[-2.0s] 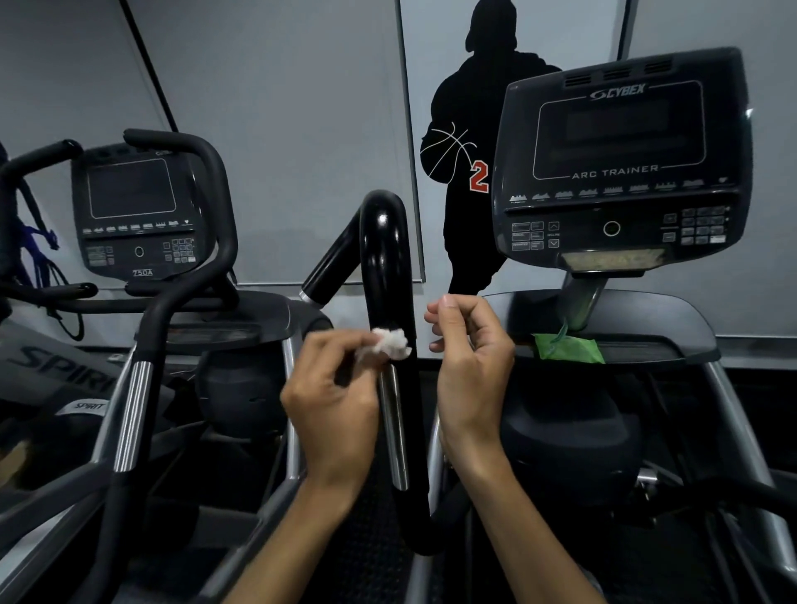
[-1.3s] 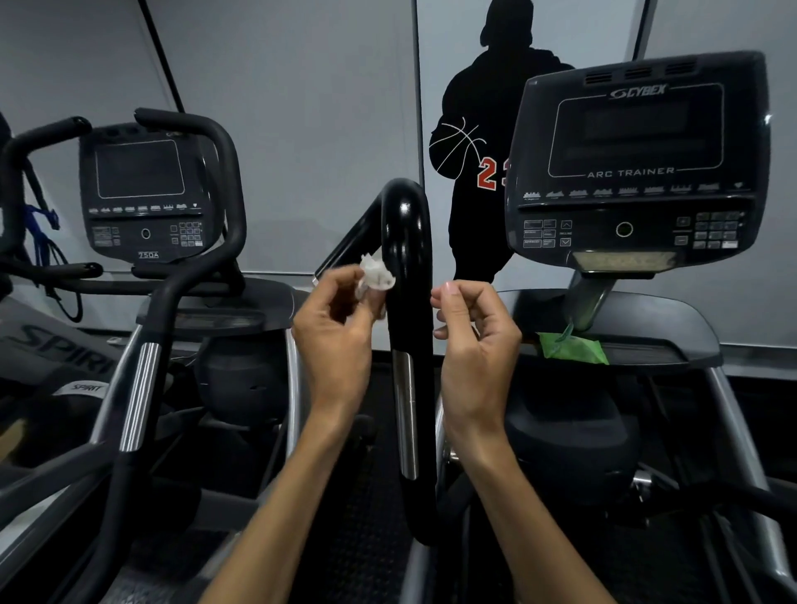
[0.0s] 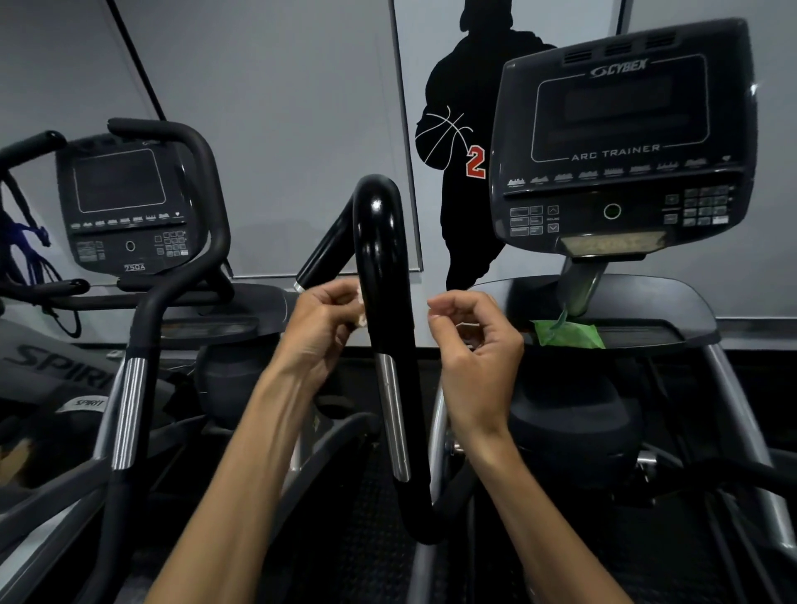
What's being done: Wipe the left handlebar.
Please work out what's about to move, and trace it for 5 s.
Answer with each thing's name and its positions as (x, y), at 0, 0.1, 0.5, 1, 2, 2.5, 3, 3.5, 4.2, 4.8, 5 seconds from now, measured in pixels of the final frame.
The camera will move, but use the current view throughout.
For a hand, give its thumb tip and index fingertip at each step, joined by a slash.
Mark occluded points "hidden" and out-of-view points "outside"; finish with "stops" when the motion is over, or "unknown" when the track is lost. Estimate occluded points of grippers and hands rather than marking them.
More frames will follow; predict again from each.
crumpled white wipe: (361, 306) (366, 305) (385, 298) (412, 288) (415, 288) (411, 278) (411, 270) (410, 245) (408, 246) (411, 324) (411, 277)
left hand: (373, 312)/(380, 290) (381, 297)/(386, 275) (414, 295)/(410, 299) (411, 281)/(404, 284) (425, 292)/(421, 291) (349, 252)/(364, 256) (360, 226)/(356, 210) (373, 250)/(382, 225) (357, 247)/(374, 210) (369, 249)/(366, 205) (382, 248)/(380, 208)
right hand: (434, 314)/(430, 307) (434, 315)/(430, 307) (437, 321)/(433, 312) (439, 322)/(435, 313) (420, 292)/(416, 288) (419, 273)/(415, 269) (406, 265)/(409, 259) (405, 244)/(411, 234) (405, 230)/(410, 219) (406, 310)/(411, 304) (409, 264)/(416, 257)

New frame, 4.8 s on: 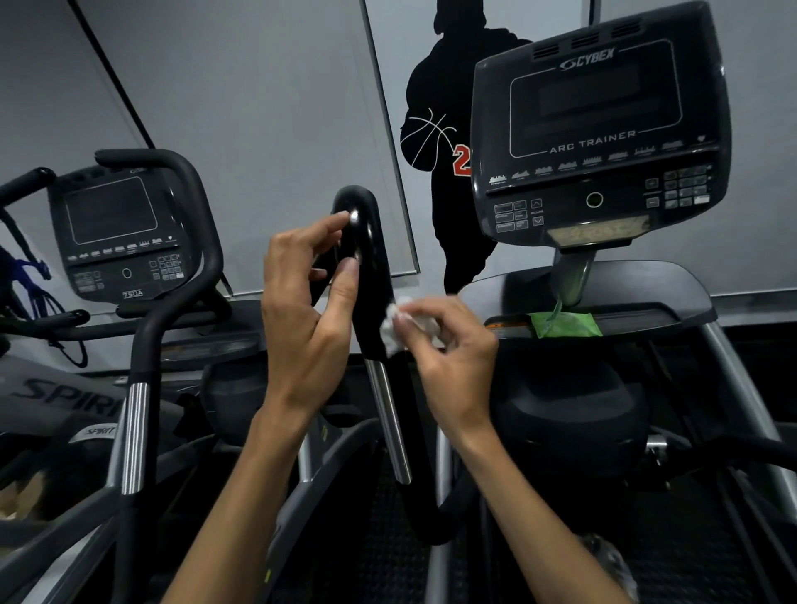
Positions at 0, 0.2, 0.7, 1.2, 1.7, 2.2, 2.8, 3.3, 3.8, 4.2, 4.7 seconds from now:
crumpled white wipe: (398, 329) (394, 283) (394, 330) (401, 300) (403, 327) (399, 291) (403, 317) (396, 298) (344, 321) (343, 335) (412, 322)
left hand: (348, 260)/(341, 217) (361, 258)/(355, 219) (368, 285)/(365, 251) (355, 282)/(353, 253) (363, 293)/(361, 266) (357, 291)/(359, 265) (362, 289)/(359, 260) (361, 302)/(363, 277) (357, 312)/(369, 292) (340, 328)/(352, 312) (369, 325)/(369, 295)
right hand: (392, 315)/(396, 309) (392, 270)/(397, 263) (391, 321)/(394, 314) (402, 285)/(397, 287) (400, 316)/(400, 313) (392, 281)/(388, 277) (379, 313)/(370, 296) (362, 282)/(356, 270) (330, 309)/(325, 312) (353, 327)/(343, 335) (399, 321)/(404, 308)

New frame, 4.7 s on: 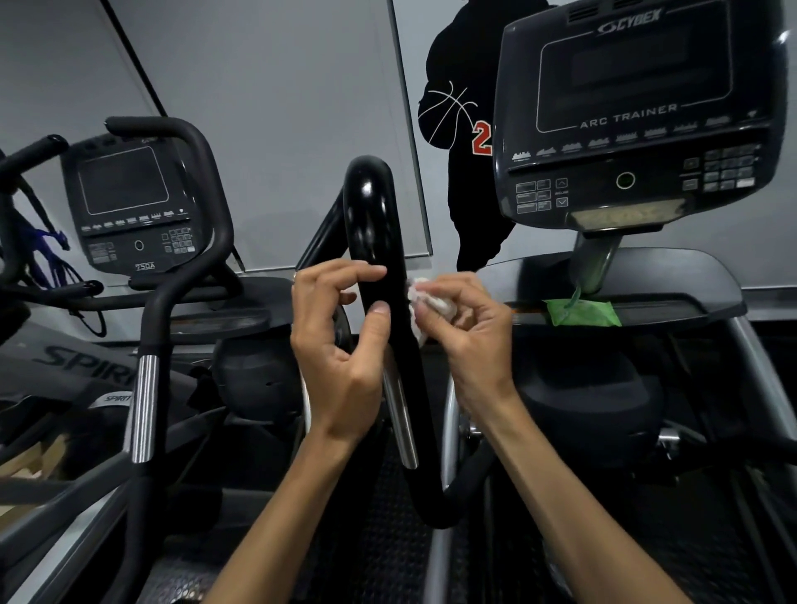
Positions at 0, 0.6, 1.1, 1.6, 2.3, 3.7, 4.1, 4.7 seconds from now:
crumpled white wipe: (425, 304) (406, 313) (388, 315) (414, 325) (415, 346) (356, 323) (370, 321) (375, 207)
left hand: (380, 305)/(380, 273) (358, 302)/(367, 284) (355, 310)/(366, 294) (350, 317)/(363, 304) (365, 321)/(380, 307) (367, 320)/(362, 314) (377, 318)/(370, 311) (375, 205)/(367, 192)
right hand: (411, 303)/(417, 288) (403, 306)/(407, 297) (400, 315)/(390, 308) (428, 316)/(422, 309) (413, 336)/(415, 328) (422, 286)/(413, 281) (416, 293)/(410, 285) (426, 298)/(426, 291)

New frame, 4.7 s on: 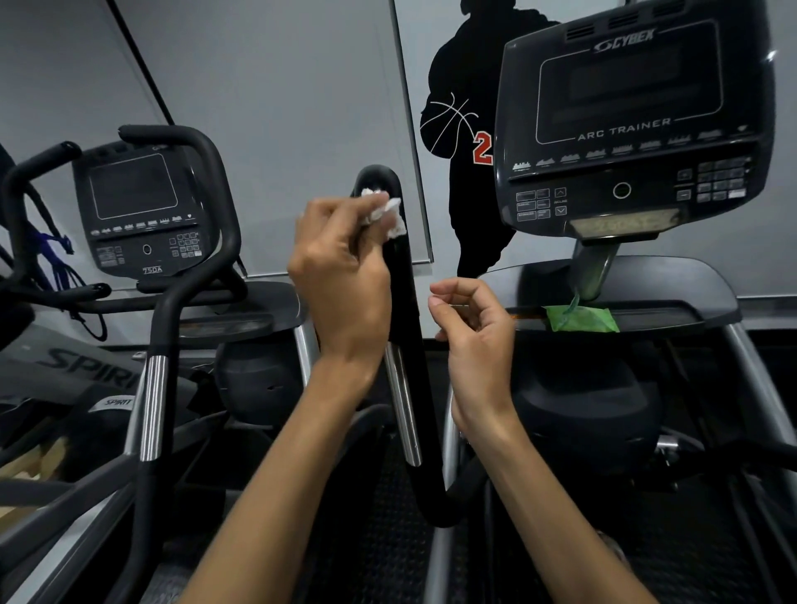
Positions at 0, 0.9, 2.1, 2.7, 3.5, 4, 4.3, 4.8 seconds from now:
crumpled white wipe: (385, 213) (380, 169) (422, 372) (422, 403) (406, 390) (402, 364) (392, 351) (364, 333)
left hand: (385, 212)/(377, 199) (391, 160)/(380, 156) (411, 381)/(405, 363) (420, 391)/(419, 363) (419, 405)/(416, 386) (376, 358)/(389, 352) (376, 343)/(385, 336) (360, 322)/(363, 316)
right hand: (432, 300)/(431, 293) (422, 296)/(419, 290) (452, 333)/(451, 337) (405, 396)/(393, 375) (414, 393)/(412, 375) (444, 352)/(447, 350) (429, 344)/(431, 333) (429, 355)/(427, 341)

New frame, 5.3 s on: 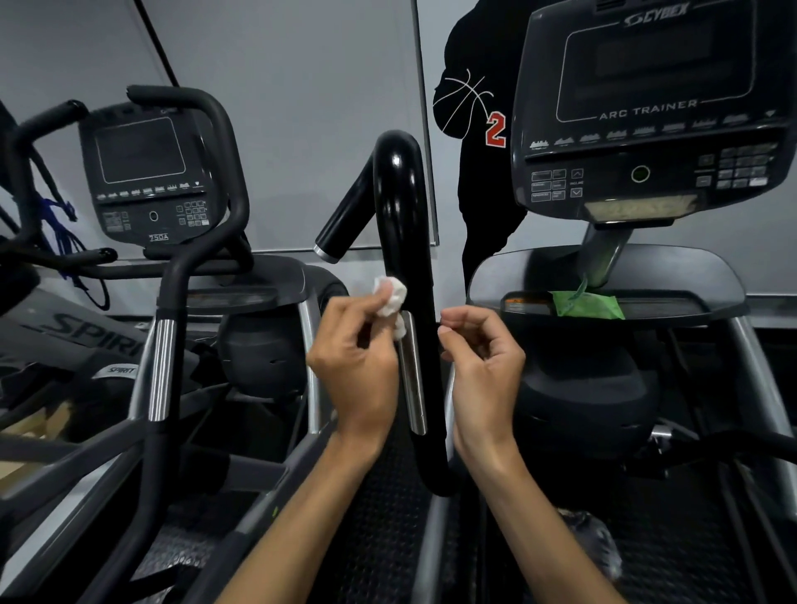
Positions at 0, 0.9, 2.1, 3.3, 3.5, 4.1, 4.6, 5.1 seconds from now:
crumpled white wipe: (390, 301) (390, 315) (396, 309) (389, 335) (381, 312) (415, 312) (404, 351) (400, 323)
left hand: (389, 299)/(388, 285) (373, 311)/(383, 309) (390, 316)/(390, 297) (379, 335)/(391, 336) (380, 317)/(387, 316) (401, 319)/(410, 308) (390, 348)/(399, 338) (387, 334)/(392, 315)
right hand: (441, 331)/(441, 319) (435, 335)/(433, 308) (446, 375)/(429, 298) (449, 378)/(427, 297) (446, 379)/(428, 297) (446, 379)/(428, 301) stops

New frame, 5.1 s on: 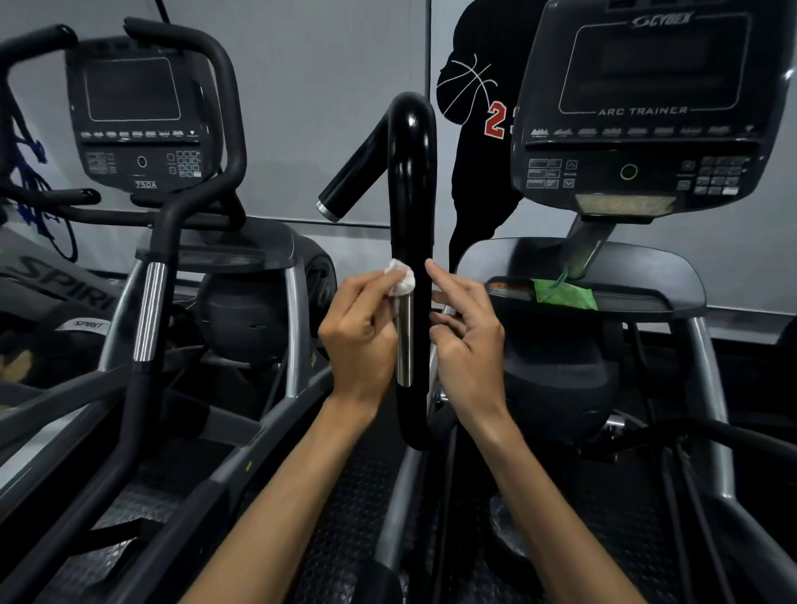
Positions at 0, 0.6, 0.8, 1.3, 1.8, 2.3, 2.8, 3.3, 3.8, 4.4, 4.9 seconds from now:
crumpled white wipe: (400, 278) (389, 284) (402, 304) (404, 270) (405, 309) (406, 293) (396, 311) (409, 310) (398, 296) (390, 310) (396, 325)
left hand: (386, 287)/(393, 269) (378, 281)/(388, 282) (388, 306)/(399, 300) (387, 274)/(400, 265) (395, 311)/(402, 303) (396, 298)/(404, 288) (388, 309)/(395, 302) (398, 317)/(408, 309) (391, 299)/(397, 293) (381, 312)/(388, 307) (389, 327)/(397, 321)

